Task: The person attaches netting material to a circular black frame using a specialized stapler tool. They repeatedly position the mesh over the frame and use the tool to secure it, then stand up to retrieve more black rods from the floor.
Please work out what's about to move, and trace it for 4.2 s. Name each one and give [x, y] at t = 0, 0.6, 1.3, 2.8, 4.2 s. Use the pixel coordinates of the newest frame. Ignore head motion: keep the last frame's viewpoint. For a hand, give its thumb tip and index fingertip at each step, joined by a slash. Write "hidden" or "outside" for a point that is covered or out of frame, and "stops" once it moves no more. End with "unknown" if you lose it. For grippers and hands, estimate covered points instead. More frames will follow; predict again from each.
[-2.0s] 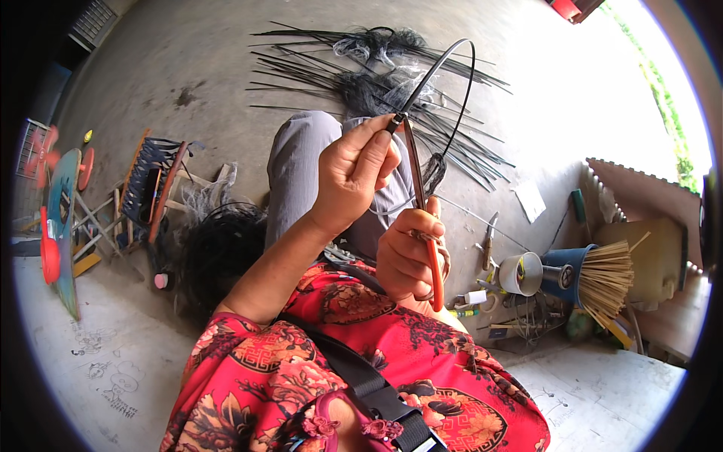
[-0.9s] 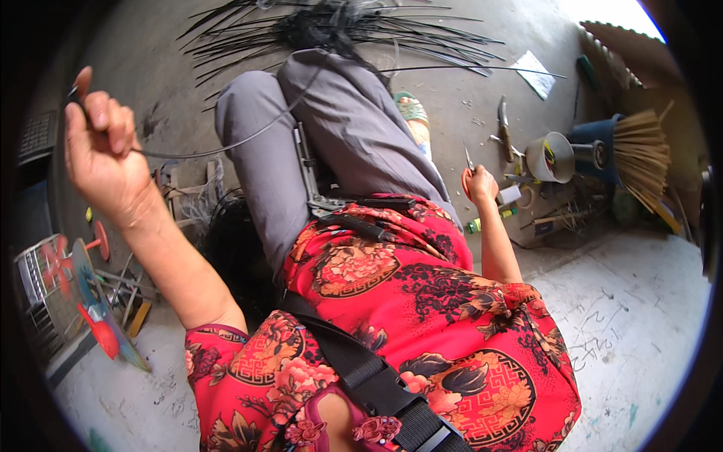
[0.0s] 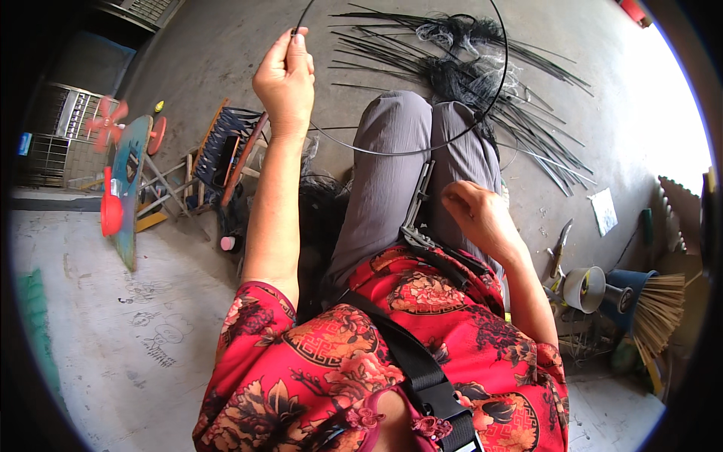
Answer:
black hoop with netting: [401, 56] [349, 64] [342, 2] hidden hidden
flexible black rod with netting: [350, 128] [385, 148] [516, 25] [451, 156] [396, 151]
left hand: [289, 37]/[296, 30] [182, 87]/[203, 59] [210, 36]/[221, 20] [365, 88]/[376, 71] [337, 79]/[361, 90]
right hand: [442, 198]/[445, 195] [497, 155]/[501, 154] [549, 106]/[550, 108] [525, 131]/[509, 105] [502, 88]/[492, 54]

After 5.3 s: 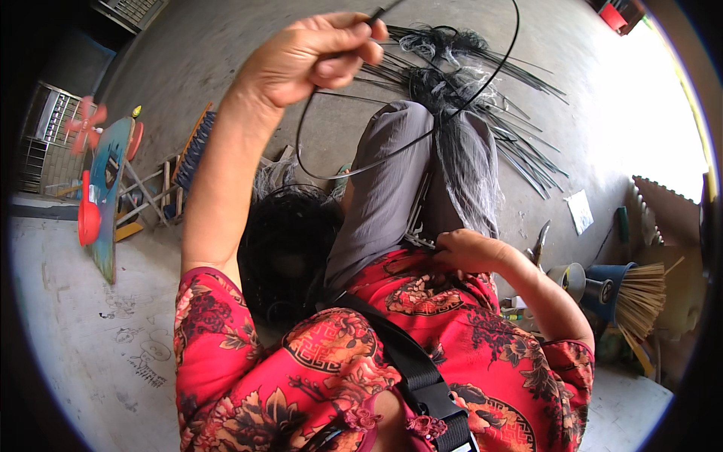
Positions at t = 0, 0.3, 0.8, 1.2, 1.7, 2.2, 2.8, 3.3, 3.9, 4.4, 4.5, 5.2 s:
metal stapler pliers with black handles: [420, 238] [405, 232] [504, 169] [483, 149] [470, 140] [458, 132] [455, 120] [426, 87] [524, 103] [526, 185] [516, 163] [466, 127]
flexible black rod with netting: [407, 85] [306, 59] [438, 81] [451, 116] [421, 92] [399, 76] [398, 81] [380, 8] [449, 144] [430, 95] [436, 89] [419, 97]
left hand: [349, 29]/[371, 35] [196, 33]/[214, 33] [396, 103]/[411, 107] [445, 137]/[454, 134] [432, 133]/[443, 118] [423, 122]/[427, 109] [414, 107]/[416, 98] [315, 31]/[337, 29] [421, 158]/[427, 145] [421, 126]/[432, 139] [425, 124]/[434, 134] [432, 126]/[429, 113]
right hand: [423, 261]/[435, 254] [430, 276]/[434, 244] [461, 190]/[456, 165] [462, 191]/[460, 177] [456, 189]/[460, 170] [438, 166]/[446, 163] [452, 173]/[454, 166] [390, 126]/[386, 101] [498, 132]/[494, 114] [484, 195]/[487, 172] [479, 185]/[476, 174] [463, 170]/[466, 154]

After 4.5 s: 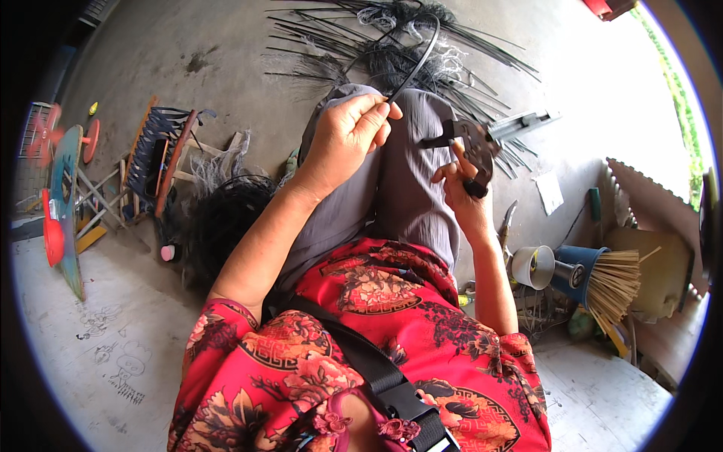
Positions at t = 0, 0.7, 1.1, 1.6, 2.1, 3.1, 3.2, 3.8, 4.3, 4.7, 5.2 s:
metal stapler pliers with black handles: [479, 145] [424, 107] [415, 104] [395, 89] [372, 228] [363, 248] stops
black hoop with netting: hidden hidden hidden hidden hidden [371, 129] [370, 131] [254, 22] hidden hidden hidden
flexible black rod with netting: [390, 68] [371, 77] [352, 64] [341, 78] [325, 34] [249, 10] [264, 12] [269, 18] hidden hidden hidden
flexible black rod with netting: hidden hidden hidden hidden hidden [410, 42] [410, 42] [410, 42] [387, 54] [389, 60] [351, 76]
left hand: [378, 105]/[388, 116] [385, 108]/[382, 94] [378, 99]/[373, 86] [351, 83]/[350, 78] [258, 45]/[284, 46] [147, 77]/[168, 78] [208, 62]/[224, 65] [210, 40]/[227, 47] [229, 276]/[226, 272] [229, 319]/[223, 311] [256, 320]/[249, 312]
right hand: [439, 167]/[436, 155] [421, 153]/[425, 135] [402, 139]/[412, 132] [402, 137]/[418, 134] [396, 253]/[394, 219] [408, 150]/[415, 147] [409, 146]/[413, 145] [415, 106]/[418, 104] [438, 113]/[435, 113] [428, 167]/[424, 164] [419, 132]/[422, 122]

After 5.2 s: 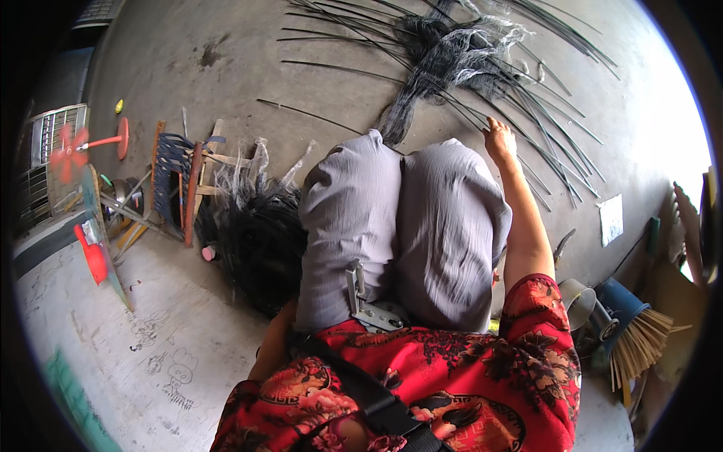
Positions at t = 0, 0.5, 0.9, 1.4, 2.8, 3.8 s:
flexible black rod with netting: [418, 75] [409, 55] [369, 119] [380, 212] [430, 191] [428, 166]
left hand: [296, 308]/[290, 299] [287, 265]/[281, 254] [248, 117]/[267, 85] [273, 201]/[293, 197] [359, 240]/[374, 224] [282, 202]/[354, 191]
right hand: [476, 127]/[480, 115] [481, 115]/[479, 113] [506, 210]/[504, 208] [583, 219]/[568, 194] [506, 218]/[468, 196] [522, 174]/[447, 154]

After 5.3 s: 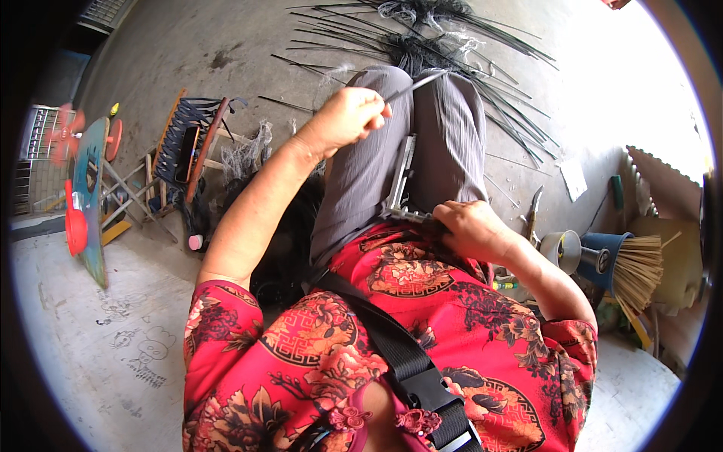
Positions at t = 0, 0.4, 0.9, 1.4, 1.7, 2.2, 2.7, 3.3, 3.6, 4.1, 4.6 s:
metal stapler pliers with black handles: [407, 212] [511, 142] [509, 187] [448, 100] [426, 87] [420, 81] [424, 81] [420, 63] [403, 48] [510, 29] [536, 88]
flexible black rod with netting: [384, 99] [403, 107] [416, 120] [397, 42] [395, 49] [343, 44] [351, 44] [352, 28] outside [416, 74] [455, 89]
left hand: [372, 101]/[375, 113] [386, 127]/[393, 137] [397, 142]/[404, 152] [373, 74]/[384, 94] [379, 75]/[393, 97] [374, 80]/[373, 84] [376, 87]/[375, 88] [343, 49]/[345, 49] outside/[316, 10] [353, 60]/[348, 53] [422, 107]/[429, 120]
right hand: [437, 230]/[434, 219] [463, 147]/[465, 136] [458, 196]/[456, 194] [442, 152]/[444, 136] [428, 138]/[432, 119] [424, 129]/[426, 114] [412, 113]/[427, 119] [417, 111]/[426, 116] [362, 80]/[350, 75] [474, 47]/[470, 36] [503, 102]/[504, 92]

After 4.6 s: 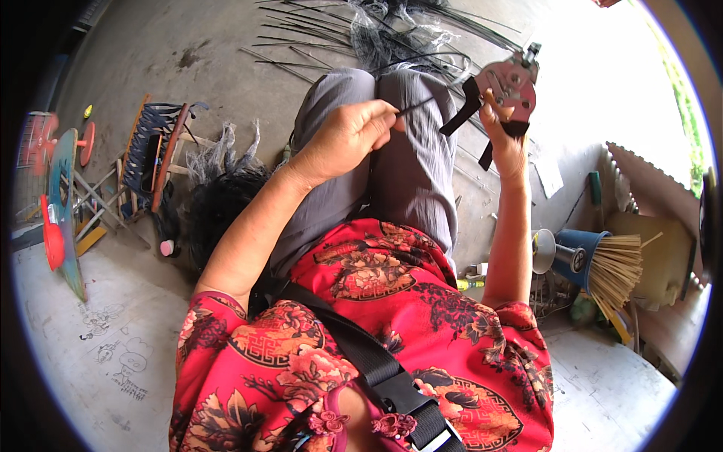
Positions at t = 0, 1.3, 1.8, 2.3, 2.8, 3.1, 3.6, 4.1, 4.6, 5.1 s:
metal stapler pliers with black handles: [506, 88] [411, 68] [398, 71] [416, 97] [365, 227] stops
flexible black rod with netting: [418, 90] [317, 37] [325, 33] [329, 31] outside outside hidden hidden hidden hidden
flexible black rod with netting: hidden hidden hidden hidden hidden hidden [351, 135] [327, 126] [361, 133] [394, 104]
left hand: [382, 111]/[389, 124] [339, 70]/[338, 47] [336, 71]/[336, 60] [296, 37]/[293, 31] unknown
right hand: [470, 103]/[471, 93] [393, 110]/[398, 101] [375, 95]/[391, 99] [389, 151]/[401, 147] [445, 99]/[449, 75] [438, 112]/[440, 102] [418, 157]/[413, 146] [452, 155]/[451, 154] [610, 122]/[624, 108] [475, 78]/[454, 46]

